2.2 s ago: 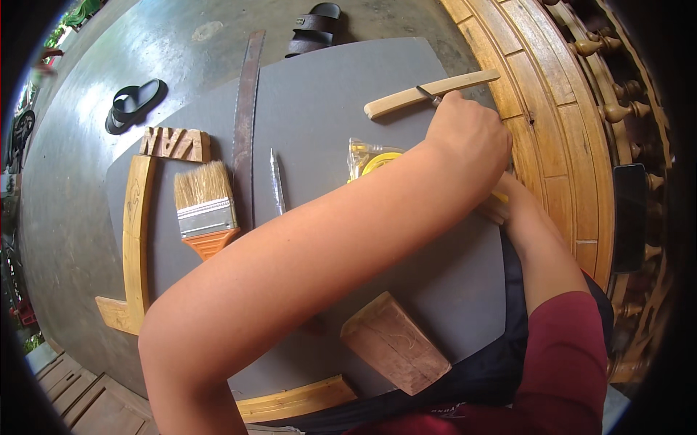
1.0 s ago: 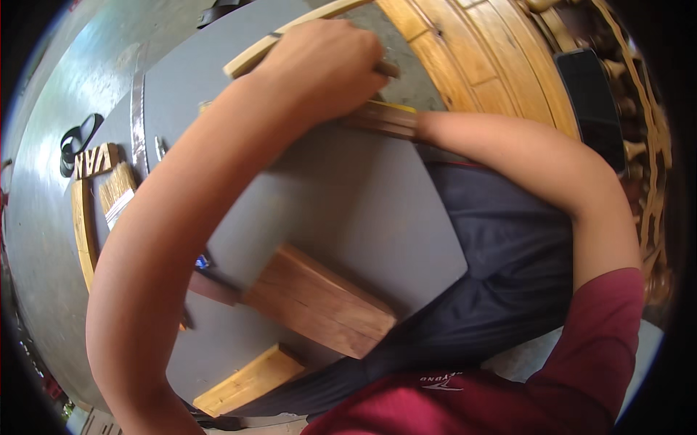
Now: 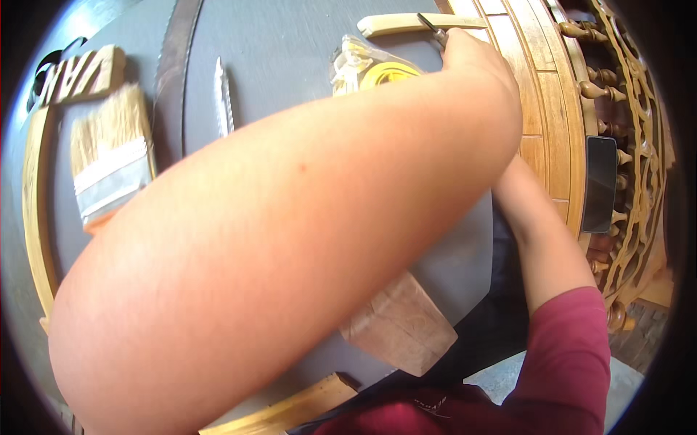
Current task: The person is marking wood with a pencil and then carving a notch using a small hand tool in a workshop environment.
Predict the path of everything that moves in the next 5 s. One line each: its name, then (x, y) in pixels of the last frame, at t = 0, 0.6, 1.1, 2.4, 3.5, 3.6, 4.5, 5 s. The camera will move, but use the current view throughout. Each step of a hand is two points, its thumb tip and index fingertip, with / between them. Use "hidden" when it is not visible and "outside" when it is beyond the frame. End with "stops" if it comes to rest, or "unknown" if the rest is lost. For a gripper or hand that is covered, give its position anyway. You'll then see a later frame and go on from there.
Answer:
small metal carving chisel: (444, 40) (461, 45) (457, 46) (435, 47) (414, 45) (446, 59) (374, 63) (134, 361)
narrow orange-brown wood strip: (485, 151) (485, 151) (485, 151) (485, 151) hidden hidden (476, 33) (406, 84)
left hand: (472, 104)/(471, 73) (447, 89)/(445, 62) (451, 90)/(447, 64) (466, 105)/(444, 91) (436, 76)/(412, 62) (472, 88)/(455, 75) (416, 88)/(459, 38) (205, 358)/(167, 295)
right hand: (425, 101)/(421, 104) (389, 103)/(385, 109) (374, 106)/(369, 112) (407, 114)/(393, 117) (388, 125)/(384, 122) (403, 149)/(404, 140) (456, 79)/(454, 80) (490, 86)/(445, 10)

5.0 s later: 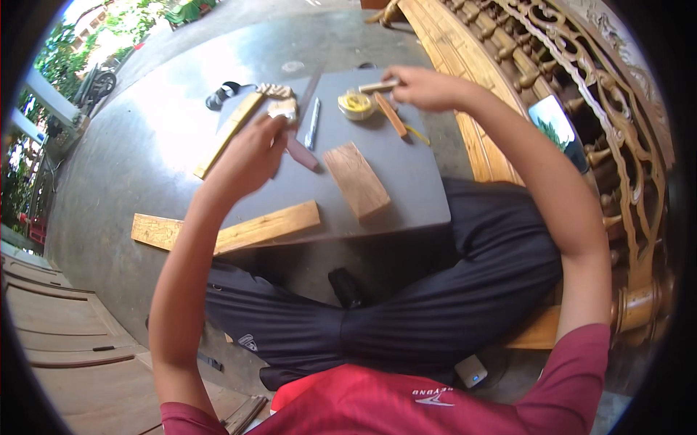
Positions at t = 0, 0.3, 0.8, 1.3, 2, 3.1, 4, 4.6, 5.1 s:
small metal carving chisel: (265, 130) (236, 209) (225, 245) (248, 239) (336, 217) (345, 206) (338, 202) stops
thick brown wooden block: (357, 181) (357, 181) (357, 181) (365, 177) (398, 193) (396, 189) (392, 191) (392, 191) (443, 172)
yellow plank with pencil markings: (267, 227) (267, 227) (267, 227) (277, 227) (287, 226) stops
narrow orange-brown wood strip: (390, 114) (390, 114) (385, 128) (379, 134) stops
left hand: (284, 134)/(285, 129) (262, 207)/(263, 199) (245, 240)/(238, 227) (276, 233)/(259, 218) (357, 220)/(352, 207) (365, 209)/(365, 181) (362, 195)/(355, 174) (360, 195)/(352, 188) (359, 186)/(347, 191)
right hand: (397, 94)/(387, 78) (403, 105)/(411, 100) (402, 149)/(423, 135) (362, 189)/(383, 137) (418, 183)/(401, 188) (409, 187)/(406, 168) (400, 191)/(402, 169) (400, 193)/(398, 178) (459, 173)/(446, 156)

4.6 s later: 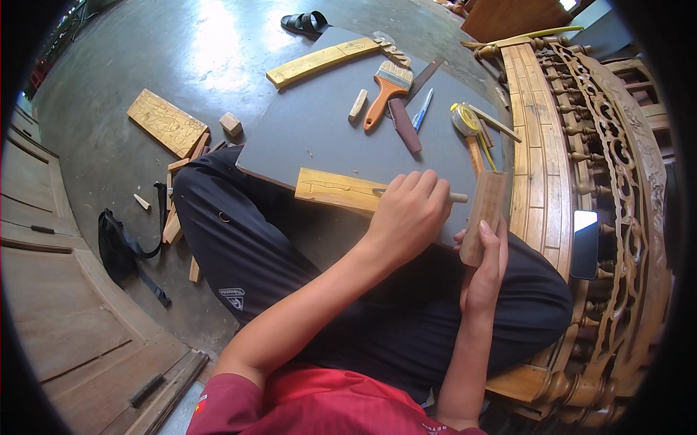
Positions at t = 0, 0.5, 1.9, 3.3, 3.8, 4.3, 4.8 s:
small metal carving chisel: (421, 195) (420, 191) (405, 179) (421, 197) (419, 192) (406, 188) (402, 185)
thick brown wooden block: (484, 217) (527, 226) (489, 207) (550, 245) (532, 244) (466, 235) (458, 232)
yellow plank with pencil markings: (359, 194) (359, 194) (362, 189) (358, 193) (344, 189) stops
left hand: (442, 202)/(442, 192) (447, 194)/(439, 193) (432, 180)/(426, 179) (453, 202)/(441, 200) (450, 198)/(439, 197) (438, 199)/(429, 192) (434, 197)/(424, 189)
right hand: (490, 224)/(482, 207) (538, 235)/(525, 214) (496, 212)/(477, 205) (547, 260)/(551, 232) (526, 258)/(539, 234) (454, 260)/(468, 220) (454, 256)/(466, 222)

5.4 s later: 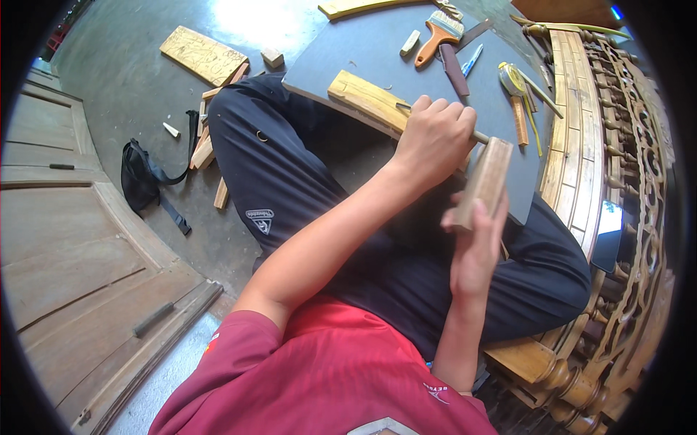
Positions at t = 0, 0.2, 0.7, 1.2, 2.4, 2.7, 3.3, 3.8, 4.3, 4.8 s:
small metal carving chisel: (443, 123) (449, 123) (443, 117) (456, 138) (458, 133) (453, 127) (447, 124) (442, 121) (441, 119) (437, 114)
thick brown wooden block: (484, 184) (535, 209) (527, 188) (523, 197) (512, 187) (504, 182) (517, 181) (489, 178) (501, 174) (535, 192)
yellow plank with pencil markings: (391, 110) (391, 110) (391, 110) (391, 110) (406, 122) (395, 116) stops
left hand: (472, 139)/(463, 128) (478, 142)/(470, 130) (471, 132)/(464, 124) (486, 146)/(476, 144) (492, 147)/(480, 137) (488, 139)/(478, 132) (484, 137)/(469, 130) (479, 131)/(464, 127) (474, 131)/(462, 126) (474, 126)/(458, 121)
right hand: (484, 201)/(498, 173) (542, 216)/(550, 202) (532, 200)/(532, 177) (531, 213)/(523, 186) (523, 214)/(538, 189) (498, 200)/(513, 171) (523, 198)/(520, 172) (493, 195)/(500, 167) (495, 188)/(500, 166) (522, 189)/(520, 168)

